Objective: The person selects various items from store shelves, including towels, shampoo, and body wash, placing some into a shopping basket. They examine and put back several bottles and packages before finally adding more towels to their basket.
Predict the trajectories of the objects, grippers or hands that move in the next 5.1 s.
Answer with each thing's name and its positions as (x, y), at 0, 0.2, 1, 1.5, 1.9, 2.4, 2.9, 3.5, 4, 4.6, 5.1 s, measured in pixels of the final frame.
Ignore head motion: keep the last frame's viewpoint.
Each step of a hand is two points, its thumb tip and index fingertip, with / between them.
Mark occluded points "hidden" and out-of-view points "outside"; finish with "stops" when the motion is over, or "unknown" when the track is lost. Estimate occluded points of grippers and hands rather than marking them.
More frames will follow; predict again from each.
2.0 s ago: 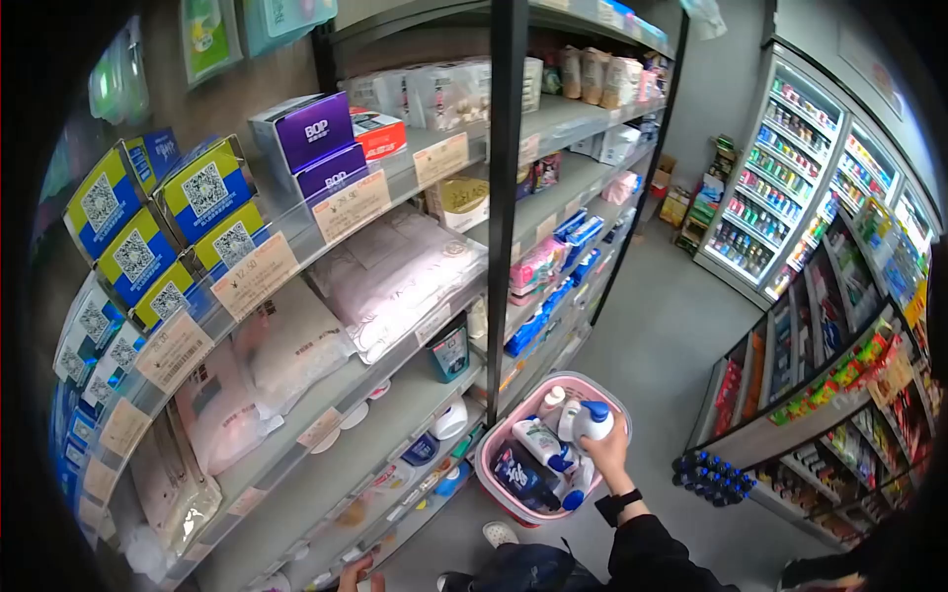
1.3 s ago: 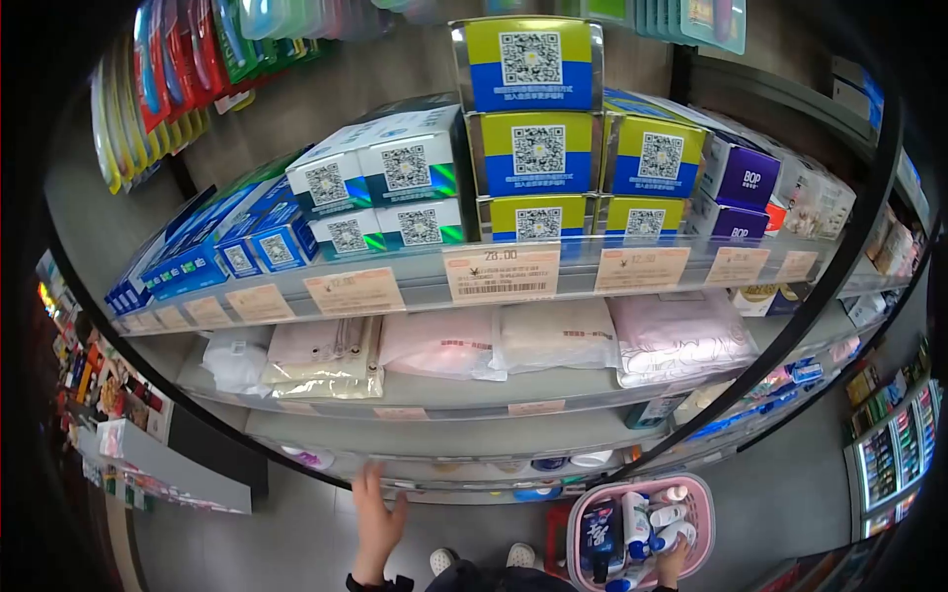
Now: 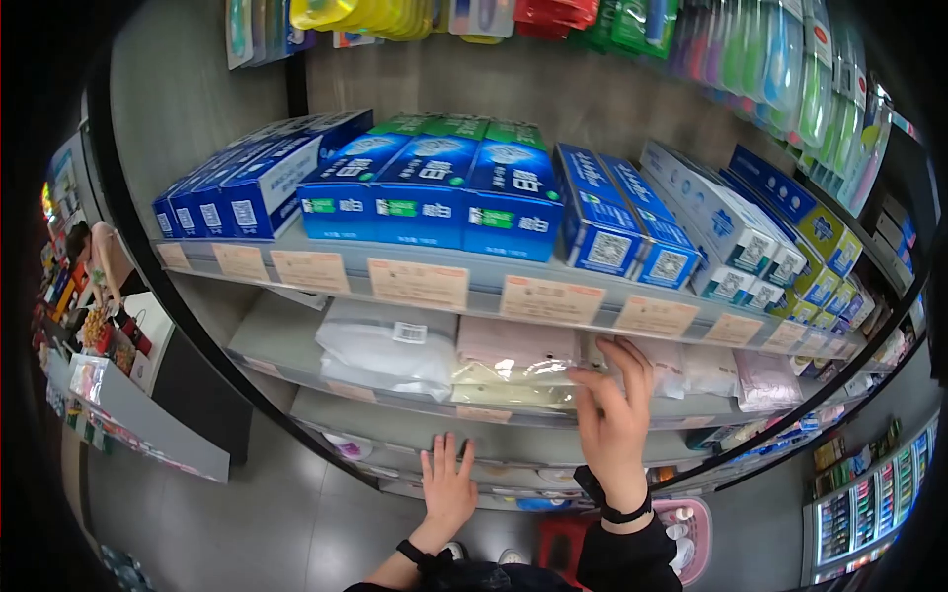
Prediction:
pink towel in cream-topped packet: (515, 360) (570, 414) (653, 553) (603, 564) (598, 556) (717, 502) (666, 525) (667, 536) stops
grey towel in frosted packet: (388, 348) (388, 348) (377, 366) (547, 535) (625, 532) (735, 511) (679, 518) (671, 521) stops
left hand: (468, 481)/(466, 443) (449, 481)/(445, 451) (355, 410)/(353, 397) (530, 508)/(524, 509) (633, 534)/(638, 528) (622, 536)/(623, 520) (590, 545)/(588, 538) (528, 591)/(529, 578) outside outside (606, 589)/(585, 578)
right hand: (587, 391)/(584, 372) (635, 425)/(648, 424) (715, 522)/(720, 525) (656, 542)/(663, 532) (647, 541)/(646, 536) (734, 527)/(738, 519) (660, 537)/(661, 536) (638, 583)/(640, 577) outside outside outside

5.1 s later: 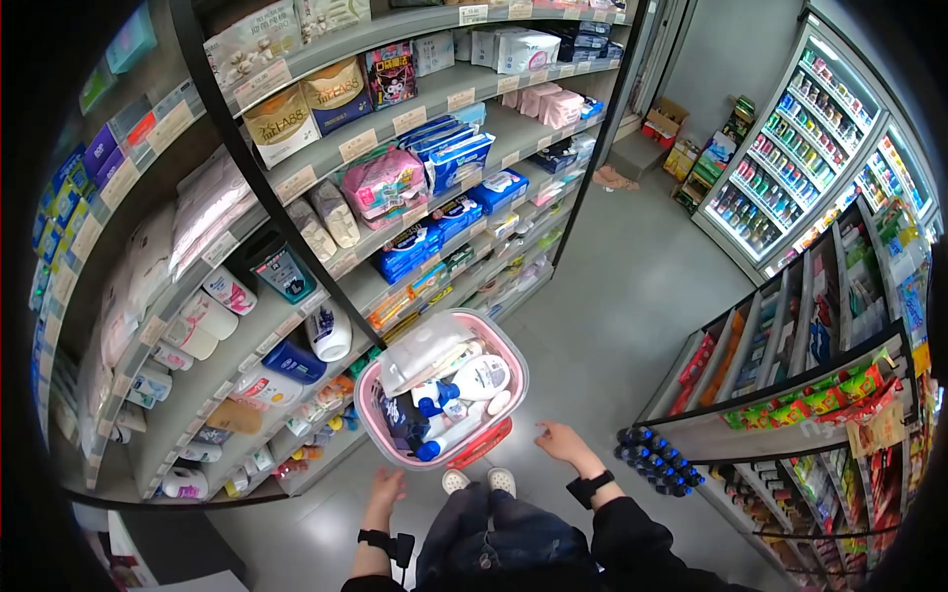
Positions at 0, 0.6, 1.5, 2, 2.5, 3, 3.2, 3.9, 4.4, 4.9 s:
left hand: (400, 471)/(385, 467) (405, 457)/(396, 454) (408, 461)/(397, 458) (412, 465)/(402, 462) (403, 464)/(393, 457) (415, 471)/(410, 465) (419, 469)/(414, 465) (419, 470)/(411, 470) (419, 468)/(416, 466) (423, 462)/(424, 461)
right hand: (536, 440)/(538, 424) (508, 388)/(521, 364) (515, 366)/(520, 352) (521, 372)/(528, 360) (513, 375)/(520, 362) (523, 381)/(531, 367) (523, 378)/(530, 365) (524, 377)/(529, 364) (524, 377)/(528, 362) (522, 361)/(526, 347)

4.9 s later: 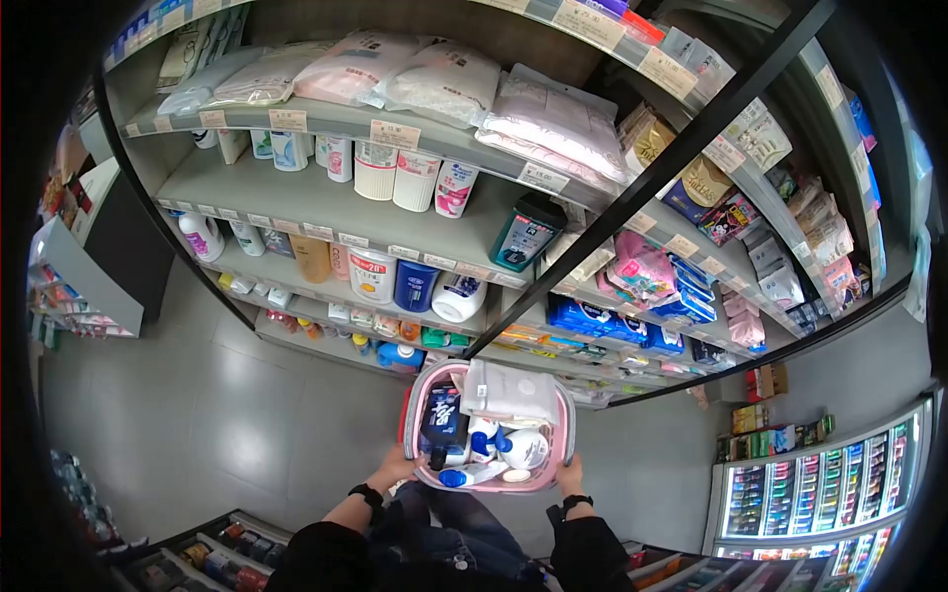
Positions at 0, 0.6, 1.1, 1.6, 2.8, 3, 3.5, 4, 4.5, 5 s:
grey towel in frosted packet: (510, 392) (510, 392) hidden hidden (256, 460) (219, 461) (176, 407) (145, 237) (172, 151) (170, 82)
right hand: (556, 461)/(568, 454) (561, 433)/(576, 425) unknown

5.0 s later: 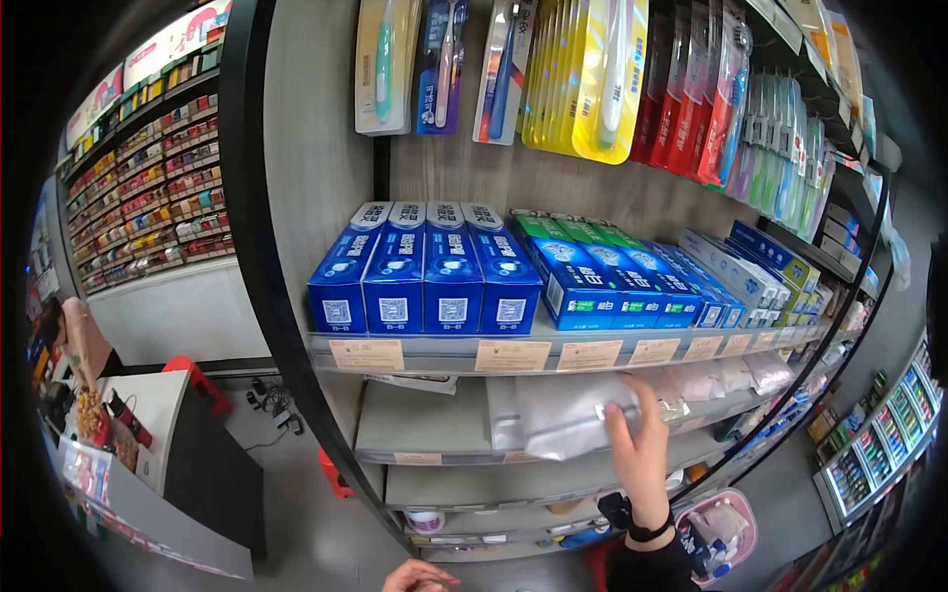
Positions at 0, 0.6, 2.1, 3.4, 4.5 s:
pink towel in cream-topped packet: (721, 521) (721, 521) (721, 521) (743, 499) (746, 468)
grey towel in frosted packet: (570, 413) (543, 414) (590, 396) stops
left hand: (443, 588)/(441, 575) (431, 577)/(433, 566) (690, 531)/(690, 530) (703, 487)/(699, 488) (734, 502)/(728, 486)
right hand: (618, 408)/(626, 380) (592, 402)/(598, 380) (730, 536)/(727, 535) (753, 504)/(754, 502) (764, 505)/(753, 477)

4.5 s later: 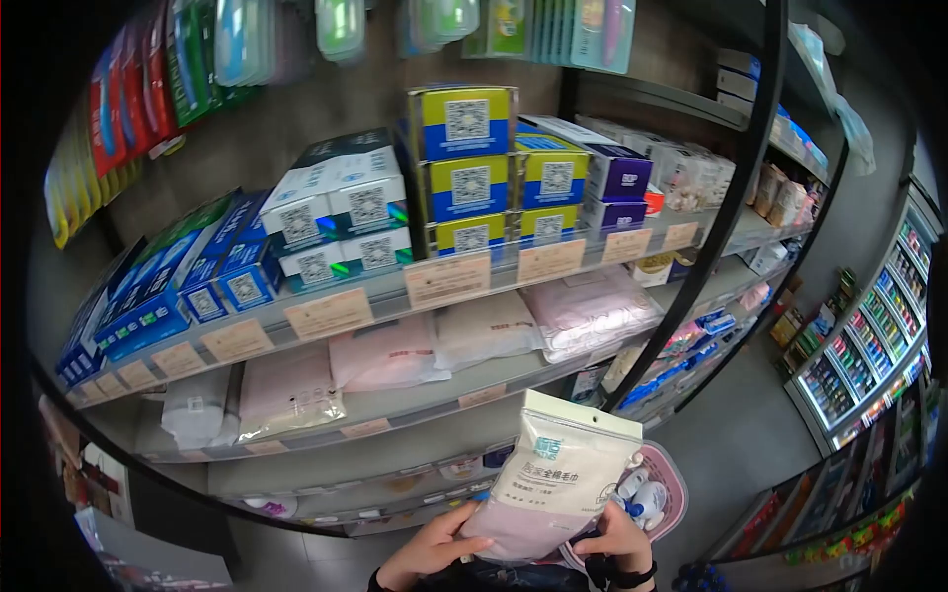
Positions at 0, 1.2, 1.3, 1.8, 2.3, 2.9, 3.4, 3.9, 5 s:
pink towel in cream-topped packet: (551, 478) (325, 417) (315, 412) (273, 379) (290, 359) (281, 370) stops
white and green pump shampoo bottle: (637, 536) (637, 536) (637, 536) (637, 536) (609, 494) (611, 497) (607, 493) (533, 532) (429, 523)
left hand: (491, 543)/(498, 509) (301, 485)/(293, 458) (296, 470)/(297, 447) (277, 420)/(261, 385) (311, 413)/(293, 370) (309, 418)/(293, 373) (415, 474)/(411, 458) (525, 547)/(538, 517) (441, 544)/(435, 509)
right hand: (572, 549)/(572, 489) (574, 529)/(573, 492) (576, 529)/(576, 492) (635, 496)/(641, 481) (622, 513)/(638, 507) (618, 503)/(628, 504) (647, 489)/(668, 462) (576, 467)/(578, 450) (463, 547)/(453, 520)

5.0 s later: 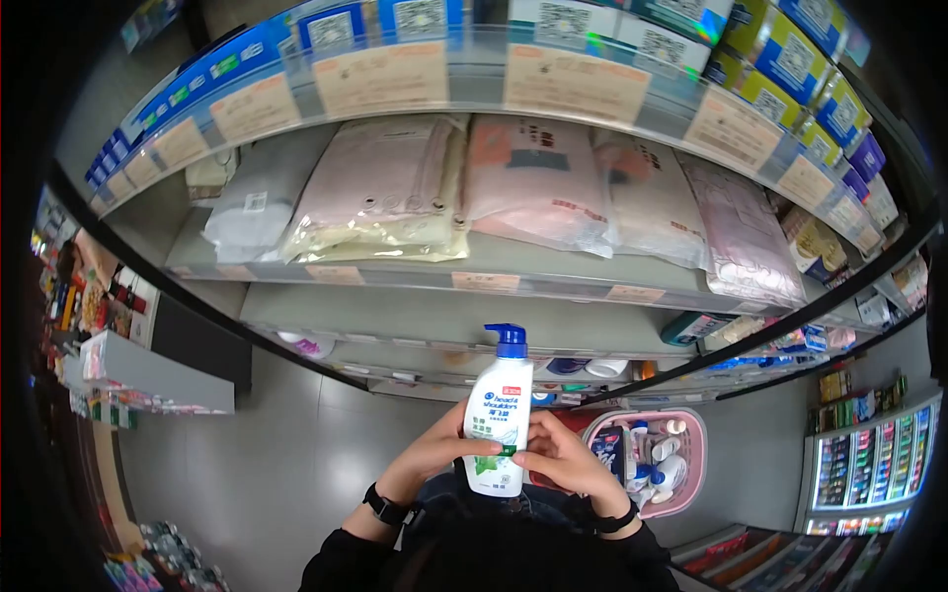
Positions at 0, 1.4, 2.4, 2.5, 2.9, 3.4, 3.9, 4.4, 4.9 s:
white and green pump shampoo bottle: (498, 422) (379, 415) (368, 368) (368, 364) (365, 351) stops
white body wash bottle with blue cap: (641, 496) (641, 496) (641, 496) (641, 496) (641, 496) (635, 505) (674, 509) (584, 500) (455, 415)
left hand: (500, 450)/(505, 405) (390, 410)/(371, 393) (361, 341)/(356, 330) (358, 338)/(355, 327) (364, 338)/(350, 324) (405, 386)/(405, 381) (564, 441)/(572, 426) (553, 511)/(565, 490) (447, 460)/(451, 428)
right hand: (518, 459)/(517, 423) (411, 453)/(416, 421) (509, 480)/(524, 468) (522, 478)/(536, 465) (608, 480)/(620, 470) (623, 504)/(642, 501) (679, 534)/(688, 507) (632, 502)/(617, 472) (580, 447)/(573, 418)

